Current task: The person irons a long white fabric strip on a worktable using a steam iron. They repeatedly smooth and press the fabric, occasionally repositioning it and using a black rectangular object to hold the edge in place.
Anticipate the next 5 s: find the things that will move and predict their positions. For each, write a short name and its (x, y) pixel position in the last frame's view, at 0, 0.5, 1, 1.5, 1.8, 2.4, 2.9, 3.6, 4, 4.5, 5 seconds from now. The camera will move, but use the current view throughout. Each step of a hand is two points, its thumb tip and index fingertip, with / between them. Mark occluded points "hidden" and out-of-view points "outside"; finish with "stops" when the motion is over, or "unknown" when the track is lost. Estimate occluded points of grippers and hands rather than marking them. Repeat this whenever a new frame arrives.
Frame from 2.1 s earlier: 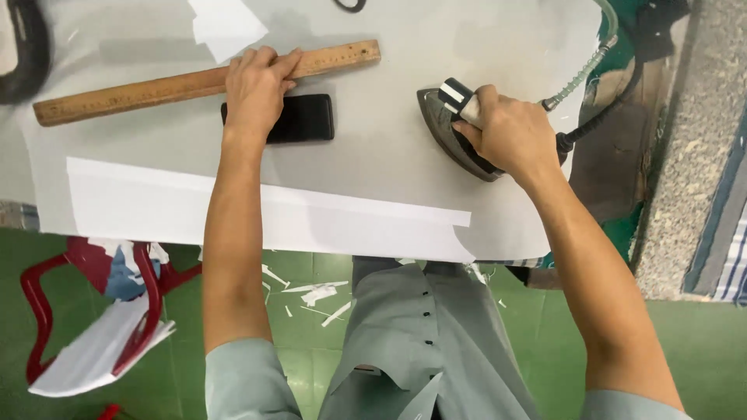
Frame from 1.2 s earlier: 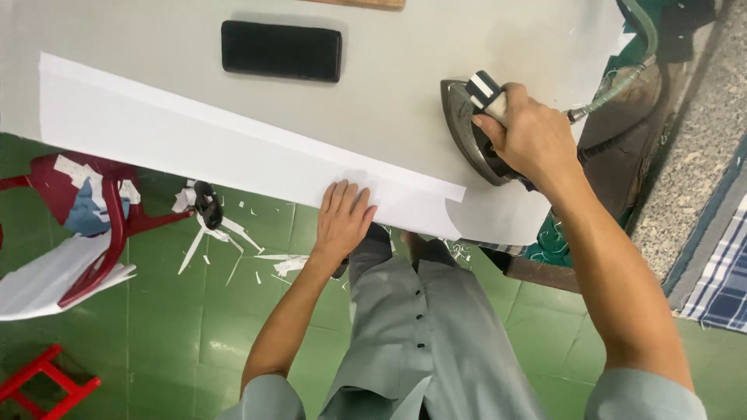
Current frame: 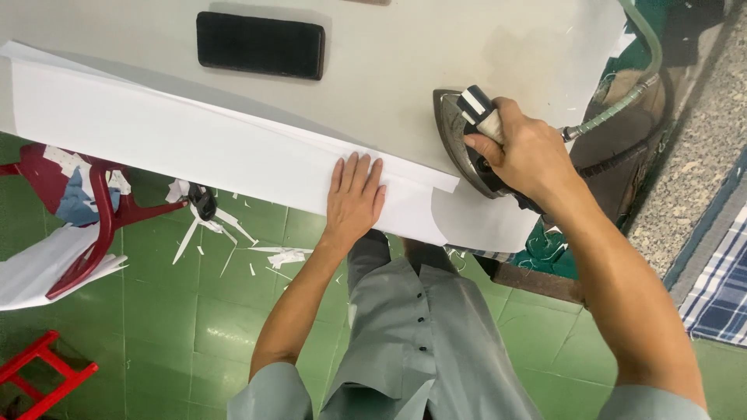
steam iron: (490, 146) (523, 213) (512, 217) (507, 204) (523, 212) (518, 195) (491, 170) (377, 121) (393, 126) (442, 142) (492, 156)
left hand: (384, 184)/(383, 160) (408, 189)/(420, 173) (417, 190)/(429, 167) (418, 192)/(406, 172) (418, 189)/(410, 168) (425, 187)/(426, 160) (407, 184)/(408, 153) (297, 141)/(283, 105) (297, 143)/(274, 105) (295, 139)/(273, 104) (302, 137)/(290, 105)
right hand: (469, 140)/(498, 110) (511, 222)/(530, 180) (493, 234)/(511, 201) (486, 218)/(504, 183) (501, 226)/(518, 191) (503, 219)/(526, 176) (475, 185)/(482, 152) (338, 139)/(343, 108) (357, 137)/(369, 122) (407, 154)/(428, 132) (458, 165)/(485, 141)

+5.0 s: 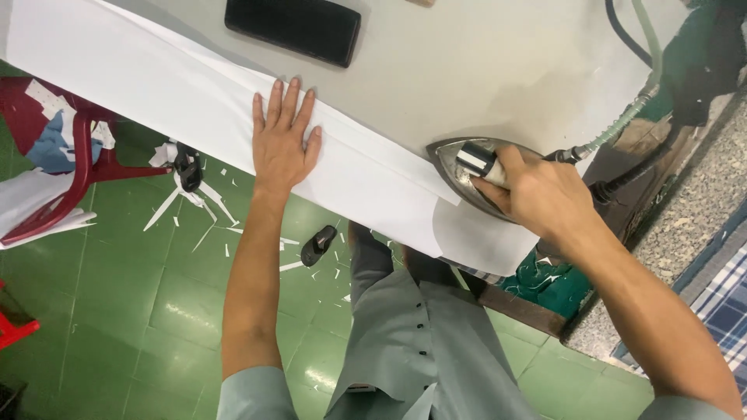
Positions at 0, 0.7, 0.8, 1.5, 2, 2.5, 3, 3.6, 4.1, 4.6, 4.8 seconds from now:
steam iron: (504, 178) (414, 127) (414, 127) (429, 134) (537, 163) (570, 137) (572, 140) (572, 140) (572, 140) (572, 142) (558, 165)
long white fabric strip: (233, 117) (222, 110) (223, 111) (226, 114) (242, 116) (252, 120) (254, 126) (258, 127) (268, 129) (266, 130) (264, 134)
left hand: (318, 123)/(312, 89) (316, 127)/(295, 85) (316, 128)/(291, 86) (315, 127)/(288, 85) (332, 131)/(320, 94) (360, 159)/(354, 124) (394, 184)/(383, 145) (429, 210)/(427, 172) (443, 219)/(445, 181) stops
right hand: (473, 181)/(503, 163) (449, 178)/(412, 127) (458, 175)/(415, 129) (384, 140)/(408, 118) (520, 150)/(544, 133) (568, 171)/(579, 145) (447, 182)/(445, 180) (446, 201)/(452, 187) (453, 214)/(457, 189) (564, 127)/(575, 107) (551, 179)/(565, 128)

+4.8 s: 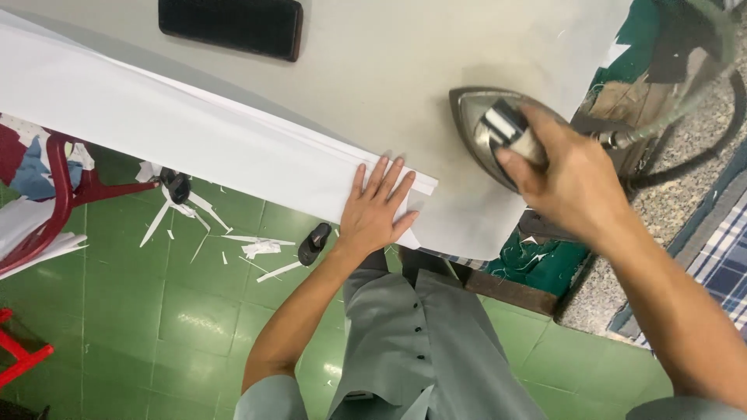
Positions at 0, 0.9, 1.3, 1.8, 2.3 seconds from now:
steam iron: (523, 142) (488, 195) (483, 190) (458, 171) (452, 168)
long white fabric strip: (216, 142) (212, 137) (212, 137) (200, 135) (206, 139)
left hand: (419, 209)/(413, 171) (390, 202)/(384, 164) (391, 201)/(384, 162) (374, 196)/(366, 158) (370, 189)/(360, 153)
right hand: (513, 159)/(524, 103) (467, 216)/(478, 185) (461, 212)/(471, 182) (433, 195)/(440, 165) (418, 194)/(443, 161)

